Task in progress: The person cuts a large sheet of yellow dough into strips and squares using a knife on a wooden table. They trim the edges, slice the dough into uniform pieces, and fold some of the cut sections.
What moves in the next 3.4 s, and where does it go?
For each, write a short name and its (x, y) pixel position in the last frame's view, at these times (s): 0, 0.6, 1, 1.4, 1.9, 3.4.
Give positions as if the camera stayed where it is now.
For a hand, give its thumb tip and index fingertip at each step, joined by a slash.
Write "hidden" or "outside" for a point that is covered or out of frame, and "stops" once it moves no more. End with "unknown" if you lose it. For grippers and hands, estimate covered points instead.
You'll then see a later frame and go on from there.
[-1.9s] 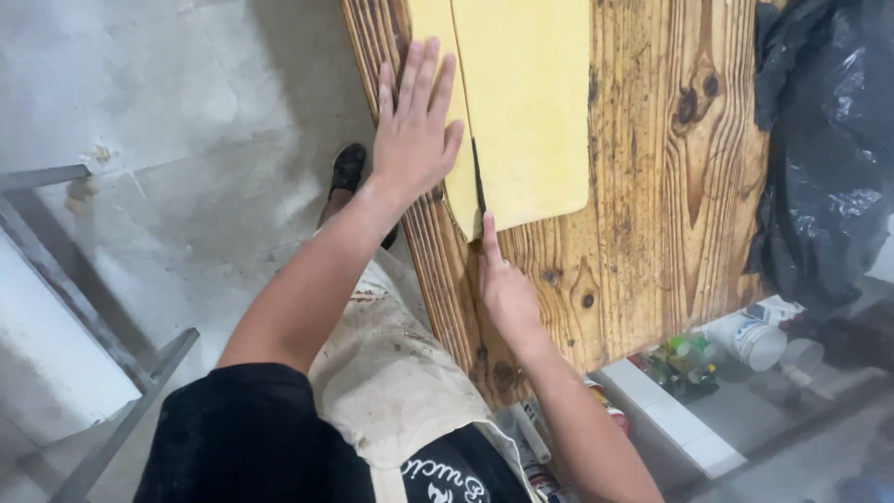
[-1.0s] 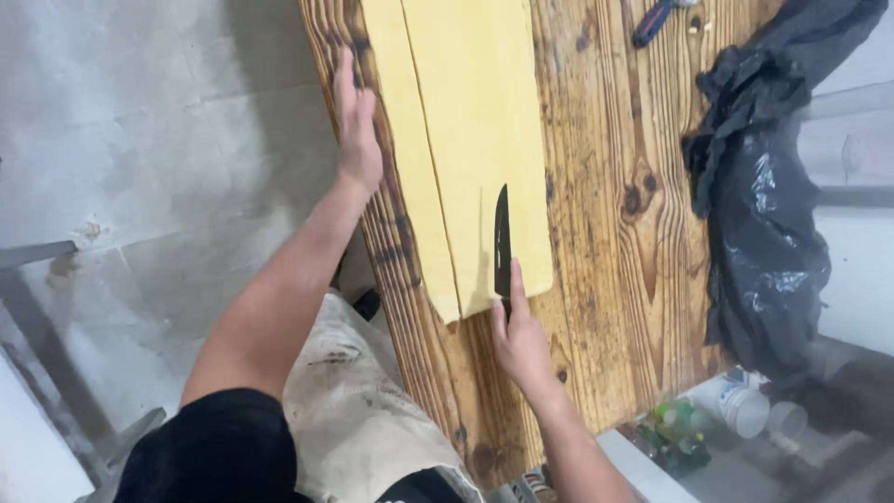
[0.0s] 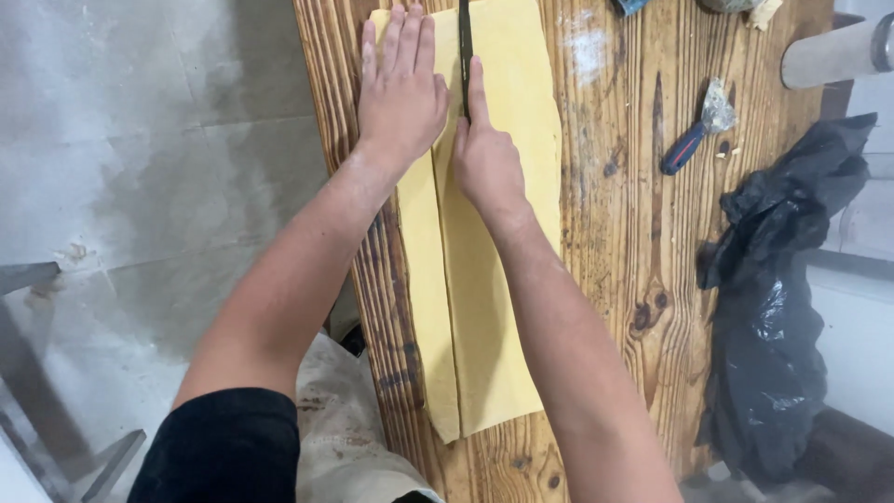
black kitchen knife: (465, 63) (465, 124) (471, 143) (477, 230) (488, 324) (559, 497)
left hand: (439, 76)/(428, 18) (450, 68)/(437, 19) (465, 127)/(453, 78) (475, 200)/(468, 149) (480, 267)/(473, 219) (556, 444)/(574, 412)
right hand: (462, 120)/(481, 62) (471, 197)/(479, 135) (475, 213)/(485, 155) (478, 296)/(489, 247) (494, 391)/(500, 343) outside

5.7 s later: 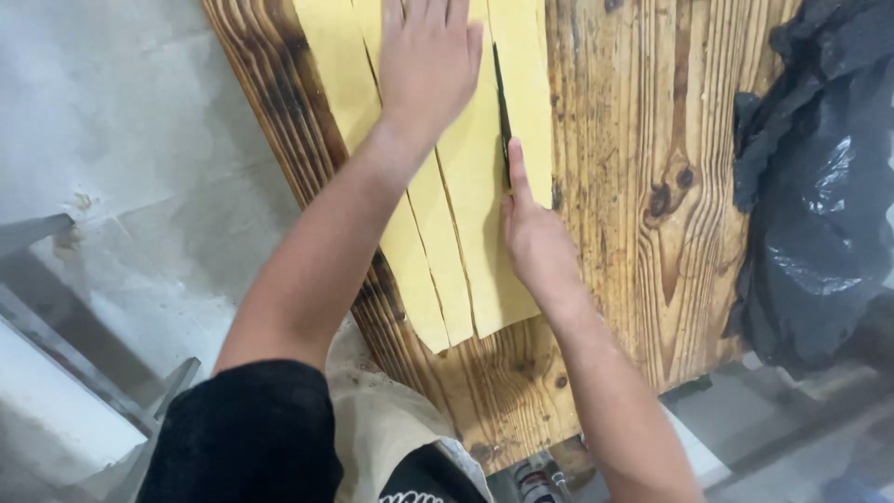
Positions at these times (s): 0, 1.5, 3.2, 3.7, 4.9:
black kitchen knife: (504, 126) (578, 467) (575, 122) (588, 240) (626, 320)
left hand: (481, 22)/outside (526, 312)/(522, 262) unknown
right hand: (506, 204)/(521, 146) (539, 440)/(548, 395) (537, 181)/(548, 124) (552, 267)/(560, 218) (559, 301)/(568, 251)

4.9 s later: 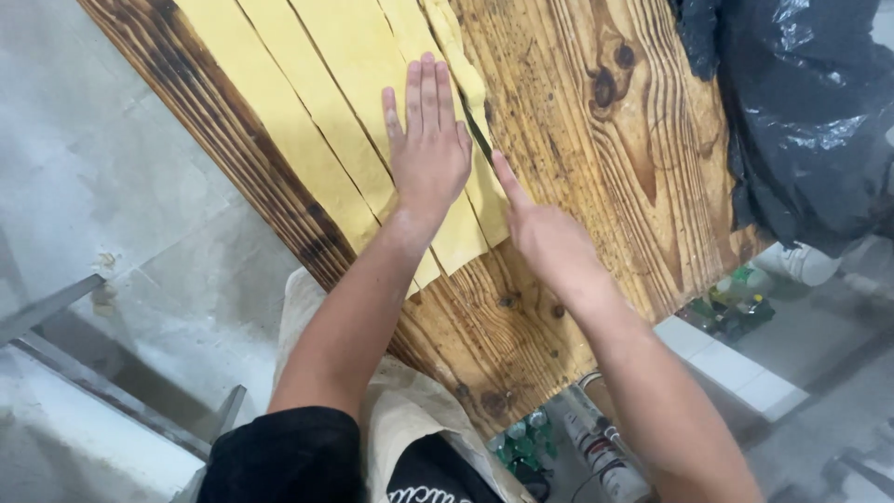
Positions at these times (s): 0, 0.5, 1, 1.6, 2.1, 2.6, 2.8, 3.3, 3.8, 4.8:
black kitchen knife: (485, 147) (499, 186) (556, 266) (594, 307) (576, 317) stops
thin dough edge trimming: (461, 59) (461, 59) (530, 196) (545, 222) (605, 444) (257, 313) (106, 222) outside hidden hidden
left hand: (459, 121)/(437, 65) (485, 195)/(469, 140) (497, 218)/(483, 166) (548, 340)/(547, 340) outside outside/(196, 418) outside outside outside outside
right hand: (507, 209)/(501, 155) (515, 247)/(511, 197) (574, 343)/(574, 298) (574, 356)/(611, 329) (531, 359)/(567, 327) (107, 497)/(90, 450) outside outside unknown

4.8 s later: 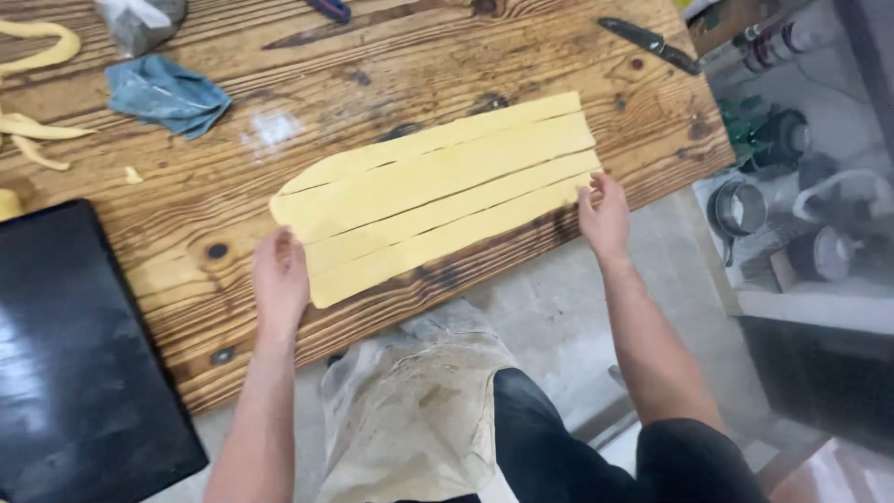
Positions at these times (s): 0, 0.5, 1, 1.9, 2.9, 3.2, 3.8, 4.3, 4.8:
large yellow dough sheet: (440, 196) (452, 192) (453, 183) (446, 182) (391, 220) (414, 192) (450, 202) stops
wide dough strip: (440, 170) (447, 171) (449, 165) (438, 165) (387, 194) (410, 167) (435, 153) (430, 77) (418, 49)
narrow dough strip: (436, 137) (436, 137) (436, 137) (436, 137) (374, 151) (420, 138) (420, 138) (427, 142) (433, 145)
left hand: (298, 247)/(285, 233) (313, 204)/(279, 210) (312, 200)/(308, 175) (246, 198)/(258, 204) (300, 188)/(263, 189) (305, 205)/(287, 203) (308, 201)/(308, 186) (195, 103)/(198, 92) (305, 170)/(279, 145)
right hand: (584, 187)/(594, 174) (563, 128)/(584, 122) (555, 133)/(559, 124) (558, 133)/(563, 120) (257, 112)/(238, 100) (498, 99)/(503, 77) (560, 127)/(581, 106) (645, 2)/outside (553, 88)/(566, 67)

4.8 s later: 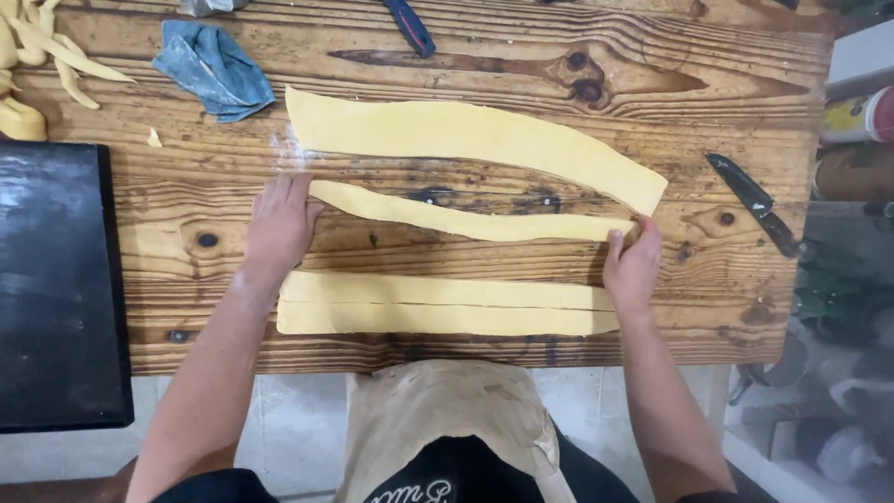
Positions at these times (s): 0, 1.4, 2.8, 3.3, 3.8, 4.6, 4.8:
large yellow dough sheet: (447, 305) (447, 305) (447, 305) (447, 305) (447, 305) (460, 307) (475, 318)
narrow dough strip: (468, 224) (454, 264) (439, 265) (474, 276) (474, 276) (465, 276) (478, 291)
left hand: (325, 208)/(310, 173) (391, 278)/(387, 251) (507, 294)/(507, 252) (417, 443)/(434, 417) (454, 418)/(480, 428) (594, 308)/(555, 319) (599, 312)/(575, 303)
right hand: (615, 231)/(641, 216) (486, 266)/(466, 251) (623, 286)/(616, 253) unknown

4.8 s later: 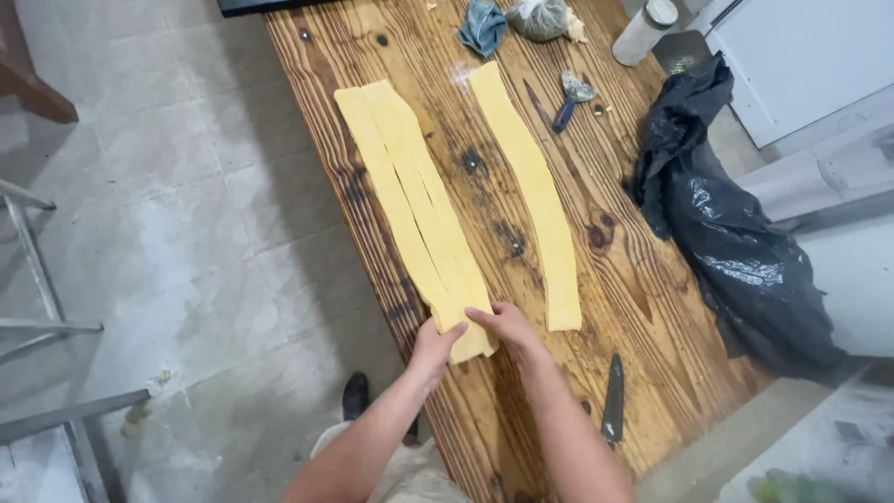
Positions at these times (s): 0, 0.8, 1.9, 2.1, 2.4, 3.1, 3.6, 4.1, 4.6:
black kitchen knife: (613, 412) (613, 412) (613, 412) (613, 412) (613, 412) (613, 412) (604, 445) (599, 395) (465, 245)
large yellow dough sheet: (416, 217) (419, 225) (417, 221) (418, 221) (408, 217) (411, 241) stops
left hand: (466, 321)/(457, 311) (463, 404)/(457, 414) (383, 199)/(379, 186) (369, 183)/(360, 169) (359, 105)/(360, 85) (387, 116)/(409, 96) (394, 140)/(416, 119) (396, 142)/(419, 120) (390, 133)/(413, 111)
right hand: (464, 313)/(480, 309) (494, 357)/(510, 333) (450, 193)/(452, 185) (442, 149)/(446, 142) (435, 96)/(428, 93) outside outside (574, 460)/(574, 468) (410, 269)/(430, 283)

